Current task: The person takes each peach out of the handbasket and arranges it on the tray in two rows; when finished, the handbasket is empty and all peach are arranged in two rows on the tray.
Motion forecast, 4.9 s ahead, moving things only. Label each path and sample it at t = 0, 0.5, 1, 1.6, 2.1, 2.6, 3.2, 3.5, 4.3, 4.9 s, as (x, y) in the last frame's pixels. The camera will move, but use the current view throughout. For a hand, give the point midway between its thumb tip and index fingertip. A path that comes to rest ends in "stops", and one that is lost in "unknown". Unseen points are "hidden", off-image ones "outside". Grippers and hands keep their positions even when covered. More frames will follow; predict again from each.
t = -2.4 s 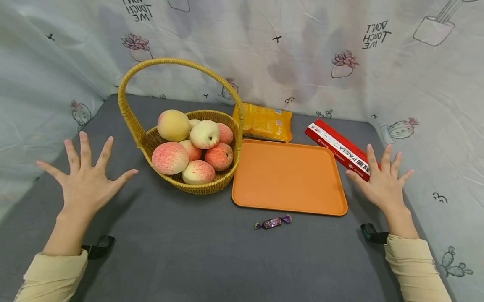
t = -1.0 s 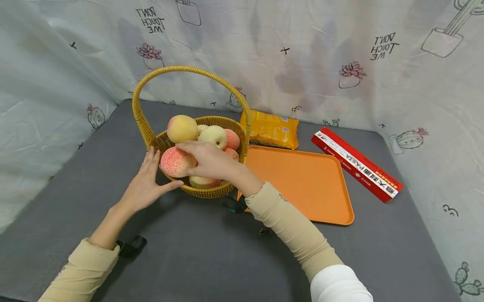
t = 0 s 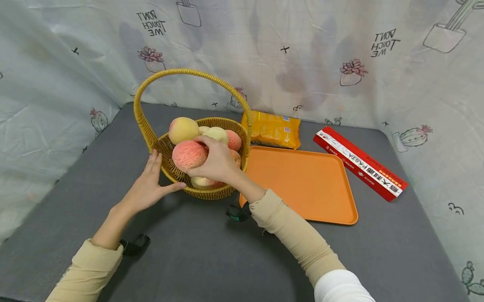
pink speckled peach: (189, 156) (210, 154) (238, 158) (271, 148) (262, 155) (261, 155) (259, 152) stops
right hand: (185, 155) (208, 155) (240, 158) (274, 148) (263, 152) (259, 152) (257, 152) (257, 150) (246, 163) (204, 127)

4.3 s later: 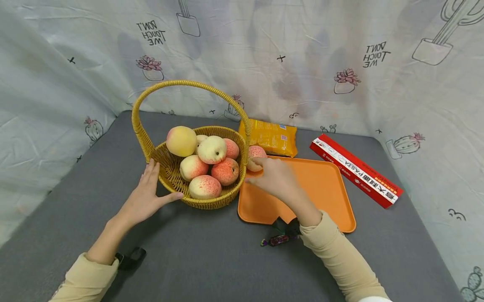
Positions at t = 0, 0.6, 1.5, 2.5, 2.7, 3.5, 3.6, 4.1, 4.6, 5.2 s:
pink and cream speckled peach: (212, 149) (212, 149) (218, 156) (234, 153) (243, 151) (278, 142) (280, 144) (282, 147) (283, 152) (281, 162)
right hand: (245, 170) (202, 134) (214, 155) (232, 154) (242, 151) (278, 143) (280, 143) (282, 146) (282, 151) (280, 160)

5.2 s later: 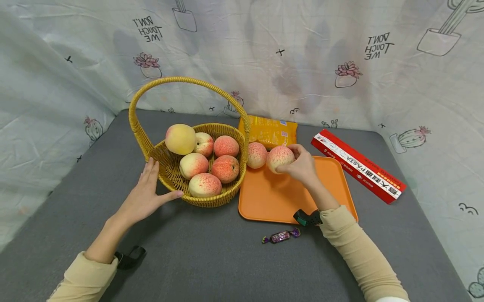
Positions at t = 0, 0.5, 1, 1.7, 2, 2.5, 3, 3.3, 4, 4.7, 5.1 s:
cream peach with pink speckles: (205, 185) (205, 185) (205, 185) (205, 185) (205, 185) (205, 185) (205, 185) (205, 185) (203, 186) (234, 168) (261, 167)
right hand: (281, 157) (280, 158) (281, 154) (283, 155) (281, 155) (273, 147) (220, 171) (202, 180) (197, 185) (238, 161) (264, 162)

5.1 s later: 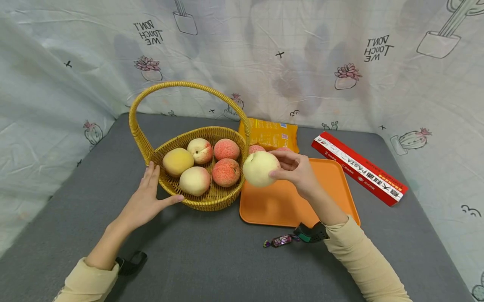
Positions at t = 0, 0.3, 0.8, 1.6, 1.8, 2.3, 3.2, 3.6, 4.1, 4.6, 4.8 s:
cream peach with pink speckles: (261, 169) (280, 164) (305, 159) (315, 163) (318, 164) (313, 164) (308, 160) stops
right hand: (265, 164) (285, 159) (311, 154) (320, 157) (319, 158) (309, 164) (303, 156) (303, 156) (304, 156) (301, 153) (285, 156)

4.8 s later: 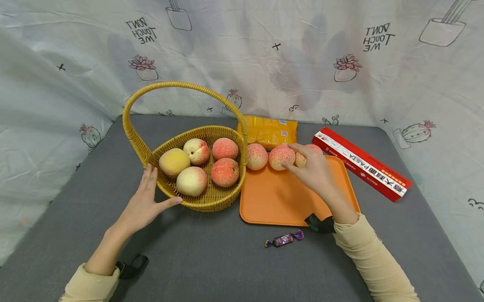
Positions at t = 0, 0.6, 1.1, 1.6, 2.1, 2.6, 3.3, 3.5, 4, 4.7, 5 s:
red speckled peach: (225, 172) (225, 172) (225, 172) (223, 174) (225, 172) (240, 171) (298, 164) (319, 159) (338, 156) (339, 161) (337, 161)
right hand: (284, 154) (232, 167) (210, 175) (214, 175) (217, 172) (239, 170) (298, 161) (322, 156) (344, 151) (343, 157) (339, 157)

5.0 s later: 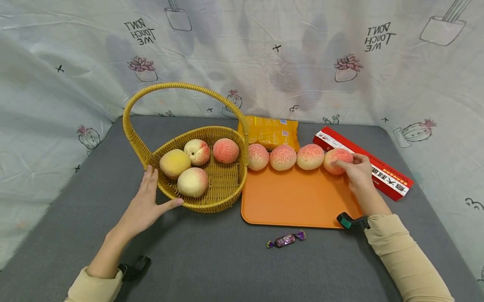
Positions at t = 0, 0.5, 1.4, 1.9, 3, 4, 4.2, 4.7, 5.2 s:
cream peach with red blush: (193, 182) (193, 182) (193, 182) (193, 182) (193, 182) (192, 183) (193, 182) (198, 170) (215, 171)
right hand: (341, 157) (340, 157) (339, 156) (339, 156) (261, 162) (189, 184) (190, 182) (197, 170) (216, 172)

